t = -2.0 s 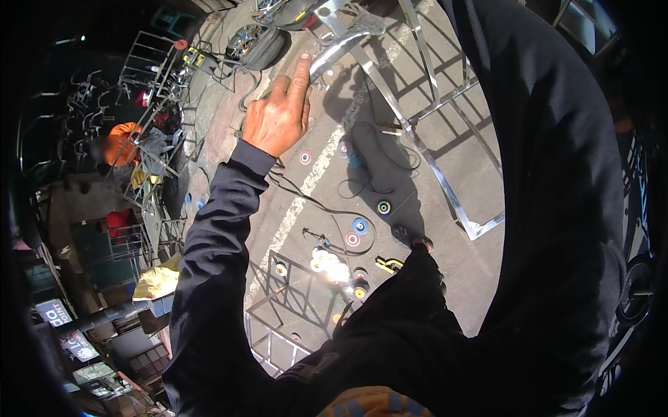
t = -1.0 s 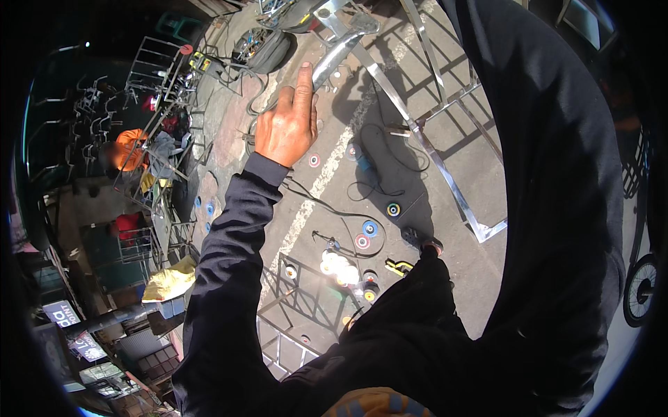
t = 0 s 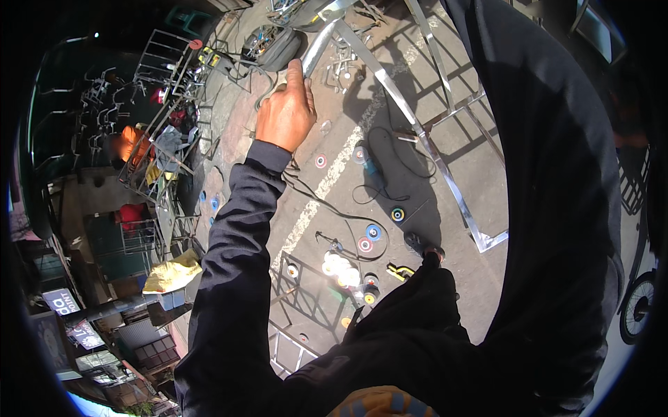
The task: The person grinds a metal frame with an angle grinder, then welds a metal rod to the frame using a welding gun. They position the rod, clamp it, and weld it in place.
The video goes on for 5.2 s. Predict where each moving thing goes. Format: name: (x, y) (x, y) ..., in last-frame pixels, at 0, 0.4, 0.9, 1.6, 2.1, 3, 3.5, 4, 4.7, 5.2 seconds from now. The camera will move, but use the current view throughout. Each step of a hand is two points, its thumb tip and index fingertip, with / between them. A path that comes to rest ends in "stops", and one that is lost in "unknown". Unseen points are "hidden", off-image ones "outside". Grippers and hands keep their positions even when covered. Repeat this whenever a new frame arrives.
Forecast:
steel knife: (311, 60) (359, 150) (321, 71) (334, 56) (335, 46) (331, 51) (451, 205) (455, 318) (440, 316) (438, 347)
stainless steel chair frame: (455, 111) (458, 108) (473, 89) (474, 87) (475, 85) (476, 86) hidden hidden (493, 93) (492, 98)
left hand: (310, 87)/(297, 58) (360, 156)/(360, 149) (341, 89)/(311, 79) (353, 76)/(322, 64) (354, 70)/(320, 57) (359, 66)/(324, 52) (457, 217)/(442, 213) (462, 323)/(462, 327) (448, 319)/(448, 321) (449, 352)/(443, 351)

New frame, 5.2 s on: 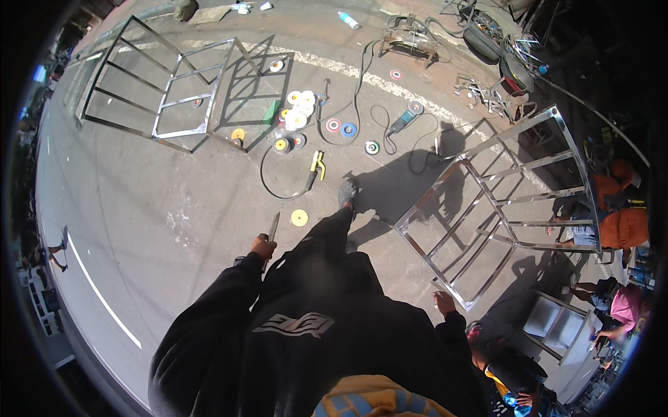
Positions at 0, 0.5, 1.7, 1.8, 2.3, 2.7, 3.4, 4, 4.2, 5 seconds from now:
steel knife: (272, 231) hidden (251, 206) (252, 206) (250, 193) (263, 196) hidden hidden hidden (317, 89)
left hand: (275, 244)/(268, 239) (273, 217)/(265, 214) (250, 215)/(250, 215) (251, 214)/(251, 213) (251, 200)/(250, 203) (260, 204)/(258, 205) (278, 200)/(270, 205) (298, 143)/(290, 149) (296, 135)/(290, 138) (312, 91)/(306, 94)
right hand: (429, 297)/(433, 295) (361, 345)/(358, 342) unknown

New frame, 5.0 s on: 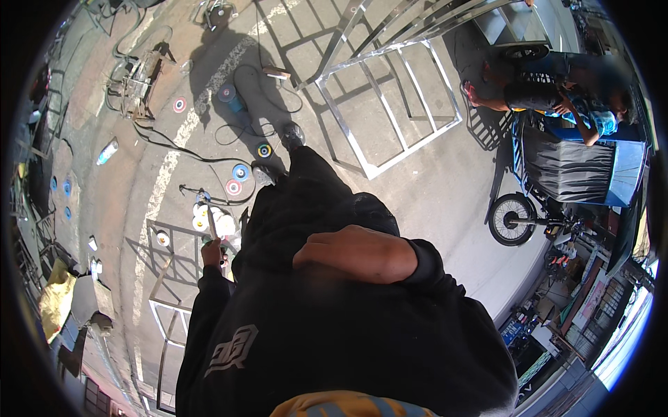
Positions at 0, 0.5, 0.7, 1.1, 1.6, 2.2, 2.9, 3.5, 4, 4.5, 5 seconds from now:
steel knife: (213, 229) (244, 248) (248, 254) (245, 237) (260, 236) (279, 244) hidden hidden hidden hidden hidden
stainless steel chair frame: (381, 54) (381, 54) (381, 54) (391, 79) (388, 81) (404, 72) (432, 100) (427, 113) stops
teal angle grinder: (235, 104) (235, 104) (235, 104) (235, 104) (235, 104) (235, 104) (235, 104) (238, 122) (297, 81) (336, 51) outside
left hand: (217, 236)/(219, 241) (249, 255)/(247, 259) (252, 262)/(255, 266) (249, 243)/(252, 246) (262, 240)/(267, 243) (285, 250)/(288, 255) (241, 139)/(230, 142) (240, 135)/(240, 135) (289, 112)/(287, 108) (311, 62)/(328, 70) (348, 2)/(365, 13)
right hand: (314, 274)/(303, 260) (339, 234)/(320, 230) (331, 155)/(328, 146) (348, 119)/(358, 116) (346, 120)/(355, 120) (347, 131)/(358, 127) (389, 173)/(394, 169) (349, 222)/(355, 222) (283, 140)/(290, 131) (341, 105)/(339, 98) (346, 43)/(365, 31)

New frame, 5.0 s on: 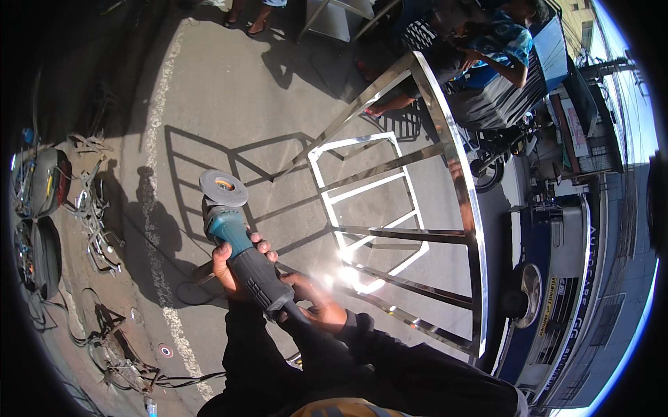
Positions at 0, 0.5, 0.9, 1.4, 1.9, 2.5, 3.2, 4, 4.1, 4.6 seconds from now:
stainless steel chair frame: (371, 203) (371, 203) (383, 208) (401, 217) (404, 219) (408, 222) (406, 225) stops
teal angle grinder: (238, 245) (307, 168) (352, 108) (359, 102) (364, 106) (366, 96) stops
left hand: (221, 248)/(245, 228) (325, 189)/(302, 150) (364, 136)/(339, 101) (373, 128)/(347, 97) (379, 139)/(357, 106) (383, 137)/(357, 103) (377, 138)/(349, 104) (371, 132)/(341, 95) stops
right hand: (280, 312)/(278, 277) (463, 223)/(476, 182) (450, 103)/(429, 100) (458, 105)/(430, 104) (451, 109)/(431, 107) (422, 123)/(433, 108) (407, 141)/(429, 106) stops

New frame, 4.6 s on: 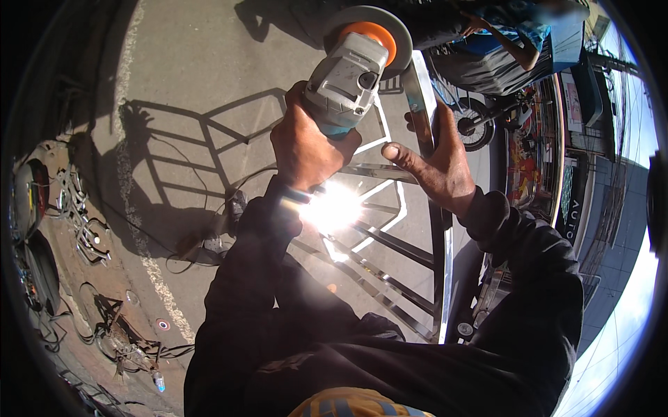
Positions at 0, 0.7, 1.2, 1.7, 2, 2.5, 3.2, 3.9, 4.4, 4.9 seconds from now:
left hand: (350, 127)/(311, 83) (340, 124)/(305, 81) (339, 123)/(307, 77) (338, 121)/(306, 79) (335, 121)/(304, 79) (336, 123)/(304, 80) (342, 117)/(307, 72) (349, 119)/(309, 81) (356, 116)/(314, 75) (351, 125)/(312, 83)

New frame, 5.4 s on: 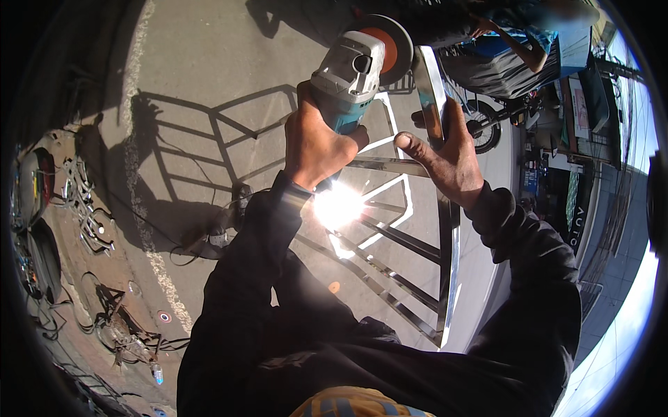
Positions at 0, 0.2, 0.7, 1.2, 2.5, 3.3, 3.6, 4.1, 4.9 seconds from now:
stainless steel chair frame: (383, 185) (385, 186) (374, 187) (363, 195) (393, 184) (393, 187) (393, 189) (394, 188) (398, 241)
teal angle grinder: (347, 90) (346, 83) (350, 42) (259, 90) (361, 115) (343, 118) (349, 111) (357, 112) (174, 245)
left hand: (355, 126)/(328, 88) (358, 119)/(328, 83) (354, 74)/(338, 15) (373, 54)/outside (379, 126)/(342, 103) (366, 126)/(336, 103) (371, 122)/(328, 100) (374, 126)/(334, 104) (167, 232)/(177, 231)
right hand: (396, 148)/(431, 96) (390, 149)/(431, 96) (376, 129)/(412, 91) (372, 103)/(385, 90) (444, 92)/(418, 93) (440, 96)/(433, 81) (438, 96)/(431, 79) (432, 93)/(430, 77) (270, 232)/(279, 210)

